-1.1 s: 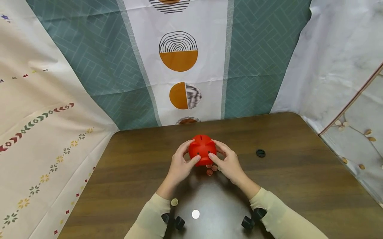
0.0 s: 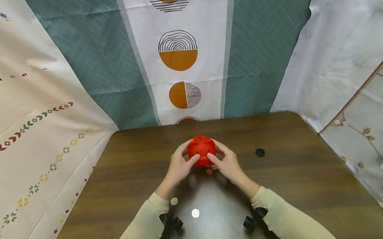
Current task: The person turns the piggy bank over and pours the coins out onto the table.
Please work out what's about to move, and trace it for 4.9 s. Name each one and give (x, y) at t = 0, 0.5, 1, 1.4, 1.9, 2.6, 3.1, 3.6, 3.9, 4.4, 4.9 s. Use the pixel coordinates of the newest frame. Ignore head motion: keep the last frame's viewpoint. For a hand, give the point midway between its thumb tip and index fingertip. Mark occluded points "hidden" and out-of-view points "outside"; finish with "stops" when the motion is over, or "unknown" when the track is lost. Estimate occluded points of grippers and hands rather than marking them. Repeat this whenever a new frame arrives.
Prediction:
red piggy bank: (202, 151) (201, 141) (201, 148) (199, 146) (195, 147) (176, 154) (162, 155) (151, 154) (145, 154) stops
left hand: (195, 147) (194, 147) (194, 145) (191, 144) (186, 146) (165, 153) (151, 154) (140, 154) (134, 154) stops
right hand: (208, 147) (207, 147) (208, 145) (205, 144) (200, 146) (180, 153) (165, 153) (153, 153) (147, 153) (145, 153) (145, 156)

